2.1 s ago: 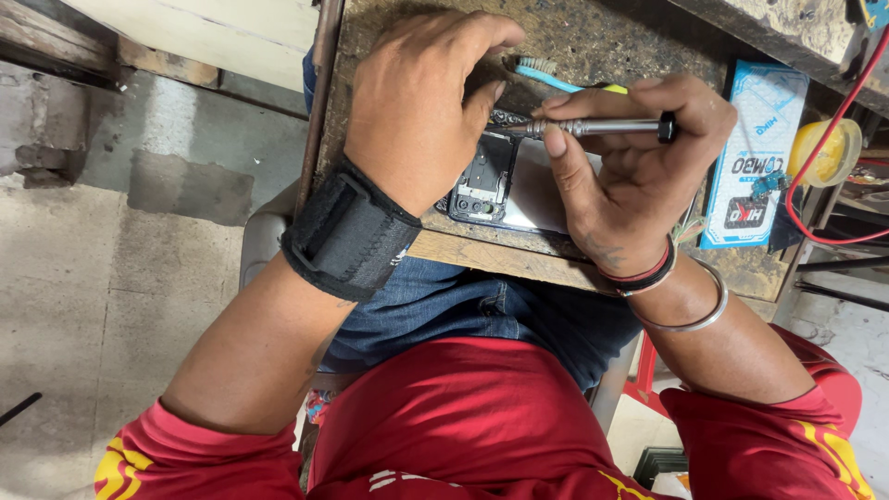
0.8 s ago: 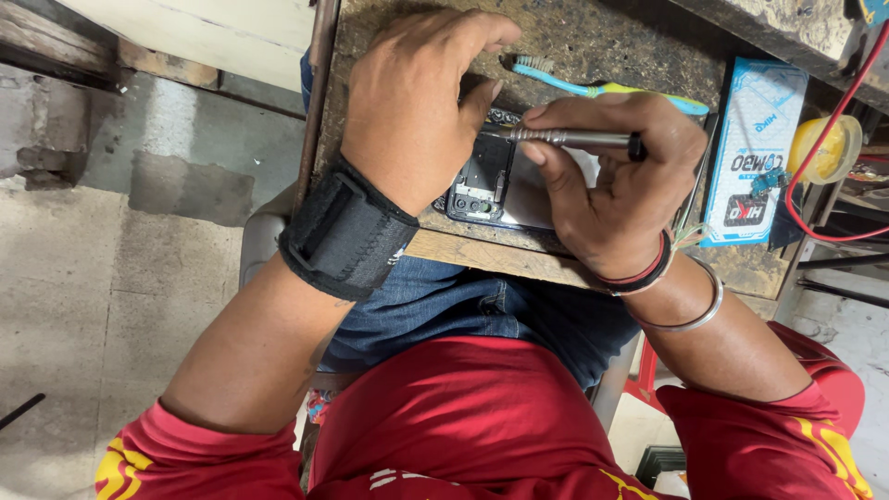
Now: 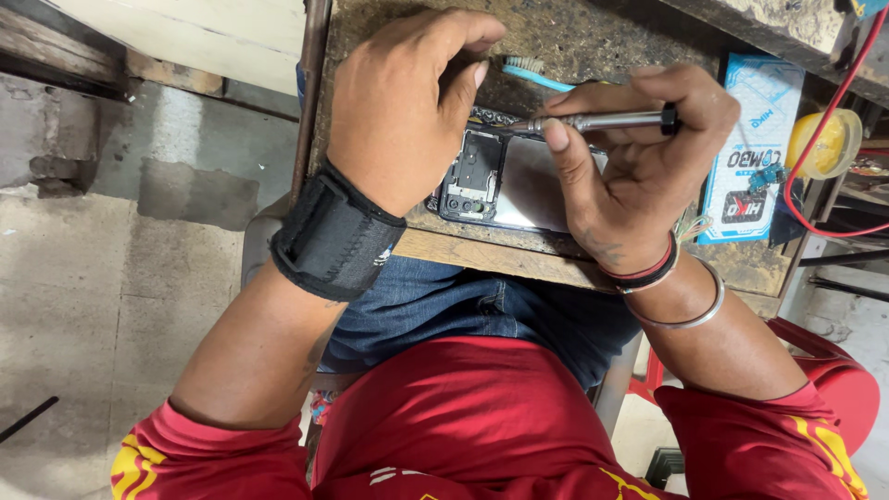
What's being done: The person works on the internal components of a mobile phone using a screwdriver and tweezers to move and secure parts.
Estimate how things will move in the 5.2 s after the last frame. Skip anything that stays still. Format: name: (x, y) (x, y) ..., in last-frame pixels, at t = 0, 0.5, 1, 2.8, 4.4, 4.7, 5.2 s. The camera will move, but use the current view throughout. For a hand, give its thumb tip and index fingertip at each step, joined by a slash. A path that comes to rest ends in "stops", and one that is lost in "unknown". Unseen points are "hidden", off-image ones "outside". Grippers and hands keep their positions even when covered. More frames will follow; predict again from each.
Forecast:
silver precision screwdriver: (594, 121) (616, 98) (673, 101) (793, 92) (808, 135) (771, 130) (698, 120)
blue and yellow toothbrush: (558, 83) (558, 83) (558, 83) (558, 83) (558, 83) (558, 83) (642, 105)
left hand: (482, 68)/(491, 29) (478, 144)/(480, 83) (494, 107)/(488, 96) (501, 72)/(506, 61) (545, 96)/(543, 98) (544, 103)/(538, 115) (544, 104)/(541, 109)
right hand: (553, 125)/(643, 94) (570, 108)/(671, 73) (637, 100)/(759, 69) (856, 152)/(819, 139) (839, 190)/(827, 174) (819, 144)/(832, 121) (676, 138)/(693, 106)

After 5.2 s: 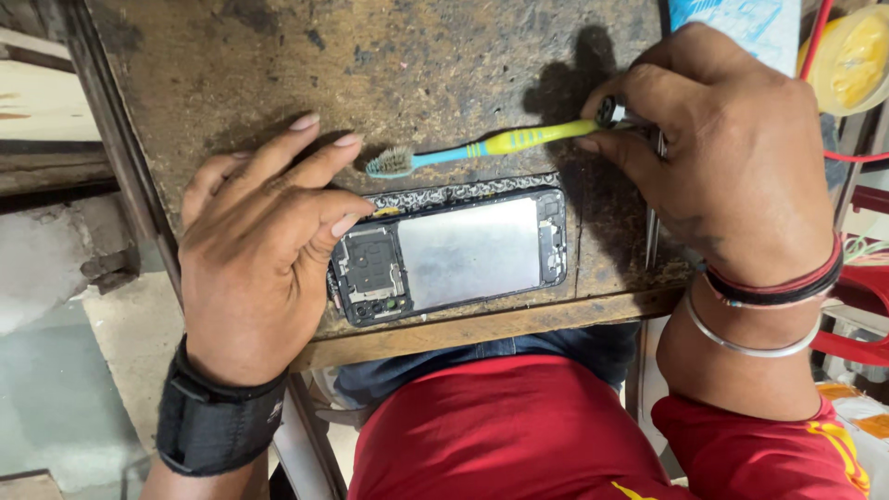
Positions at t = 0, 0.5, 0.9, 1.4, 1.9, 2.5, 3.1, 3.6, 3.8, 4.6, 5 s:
silver precision screwdriver: (618, 114) (704, 65) (714, 38) hidden hidden (602, 90) (230, 355) (230, 345) (230, 341) (272, 297) (285, 276)
blue and yellow toothbrush: (503, 143) (543, 48) (518, 45) (522, 34) stops
left hand: (349, 208)/(355, 208) (326, 194)/(325, 185) (325, 190)/(325, 172) (44, 315)/(20, 289) (180, 321)/(154, 321) (151, 321)/(137, 301) (162, 334)/(147, 310) (179, 326)/(162, 306) (167, 329)/(154, 313) (179, 343)/(141, 322) (220, 312)/(175, 291)
right hand: (595, 141)/(603, 98) (651, 112)/(674, 81) (636, 93)/(656, 51) (675, 119)/(703, 84) (658, 112)/(695, 78) (590, 141)/(641, 98) (231, 354)/(222, 345) (233, 347)/(233, 333) (230, 345)/(235, 329) (269, 304)/(289, 278) (276, 282)/(310, 252)

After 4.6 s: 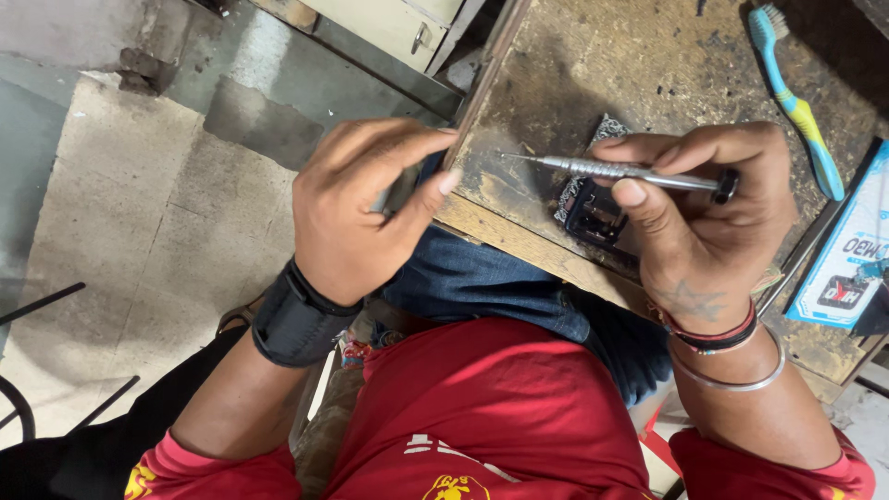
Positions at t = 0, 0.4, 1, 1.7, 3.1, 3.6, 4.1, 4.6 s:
silver precision screwdriver: (628, 172) (649, 164) (824, 188) (860, 299) (868, 320) (869, 310) stops
opened mobile phone: (614, 225) (614, 225) (614, 225) (589, 218) (559, 218) (620, 233) (625, 242) (625, 242)
left hand: (458, 172)/(451, 135) (512, 169)/(508, 128) (504, 165)/(503, 161) (567, 254)/(646, 137) (540, 247)/(614, 145) (647, 227)/(685, 151) (730, 154)/(731, 136) (731, 149)/(734, 144)
right hand: (620, 176)/(680, 162) (644, 163)/(706, 154) (802, 188)/(861, 201) (847, 291)/(878, 312) (864, 309)/(888, 331) (867, 305)/outside (870, 304)/outside (882, 307)/outside

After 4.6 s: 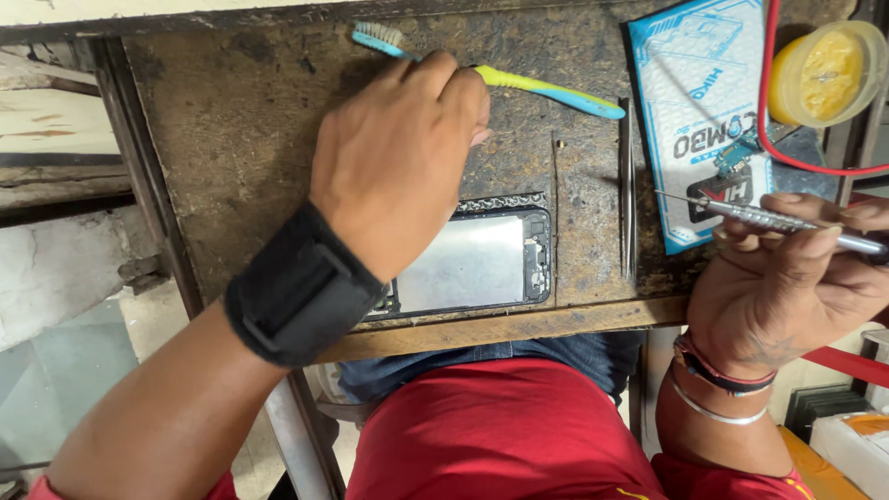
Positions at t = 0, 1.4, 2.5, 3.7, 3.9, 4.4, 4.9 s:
silver precision screwdriver: (781, 222) (485, 237) (463, 260) (440, 249) (391, 261) (343, 265) (325, 284)
left hand: (471, 128)/(465, 125) (358, 204)/(329, 179) (359, 204)/(328, 184) (282, 157)/(249, 134) (277, 169)/(240, 150) (275, 173)/(238, 170) (286, 181)/(248, 175)
right hand: (785, 219)/(871, 222) (484, 243)/(565, 212) (463, 261)/(514, 237) (442, 238)/(478, 223) (399, 253)/(406, 218) (355, 259)/(322, 219) (344, 268)/(298, 265)

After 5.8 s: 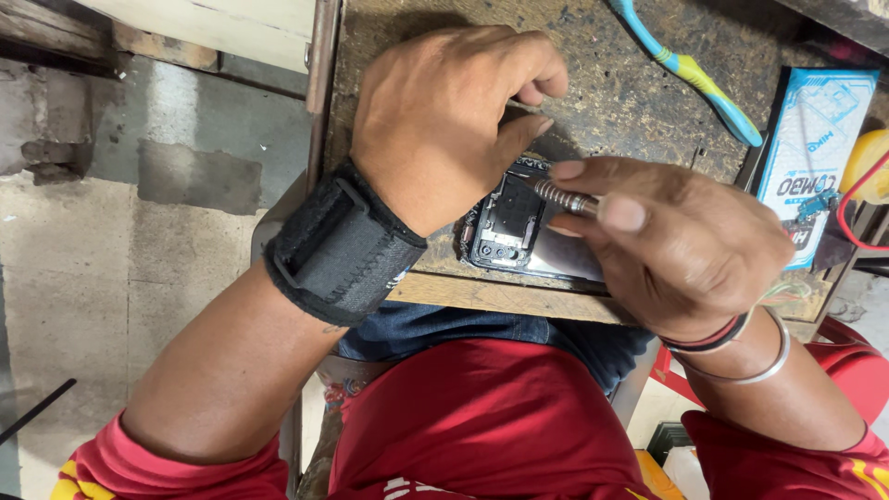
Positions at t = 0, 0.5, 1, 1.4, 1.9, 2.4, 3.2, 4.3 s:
silver precision screwdriver: (576, 201) (573, 223) (553, 228) (530, 192) hidden hidden hidden (620, 178)
left hand: (537, 113)/(548, 86) (537, 114)/(545, 83) (534, 106)/(545, 76) (521, 97)/(537, 75) (555, 94)/(574, 65) (568, 145)/(593, 90) (570, 150)/(602, 106) (561, 95)/(567, 56)
right hand: (553, 214)/(601, 194) (532, 240)/(538, 232) (516, 248)/(496, 235) (523, 193)/(537, 174) (570, 210)/(556, 175) (591, 215)/(604, 171) (602, 235)/(629, 180) (565, 177)/(616, 127)

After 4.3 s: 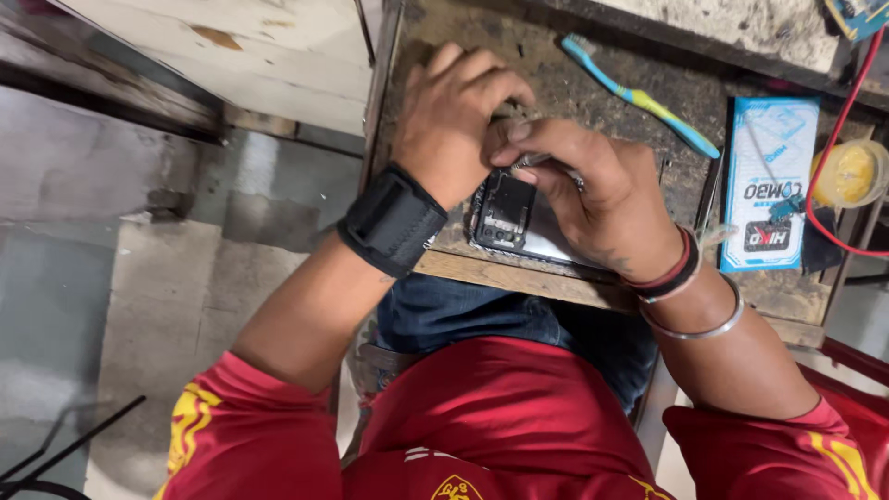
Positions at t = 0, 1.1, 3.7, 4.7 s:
silver precision screwdriver: (539, 161) (550, 156) (551, 160) (588, 142)
opened mobile phone: (539, 226) (539, 226) (539, 226) (563, 213)
left hand: (523, 128)/(521, 99) (514, 115)/(517, 58) (484, 79)/(475, 52) (496, 86)/(504, 63)
right hand: (507, 167)/(522, 122) (515, 166)/(554, 108) (518, 171)/(555, 119) (579, 278)/(597, 189)

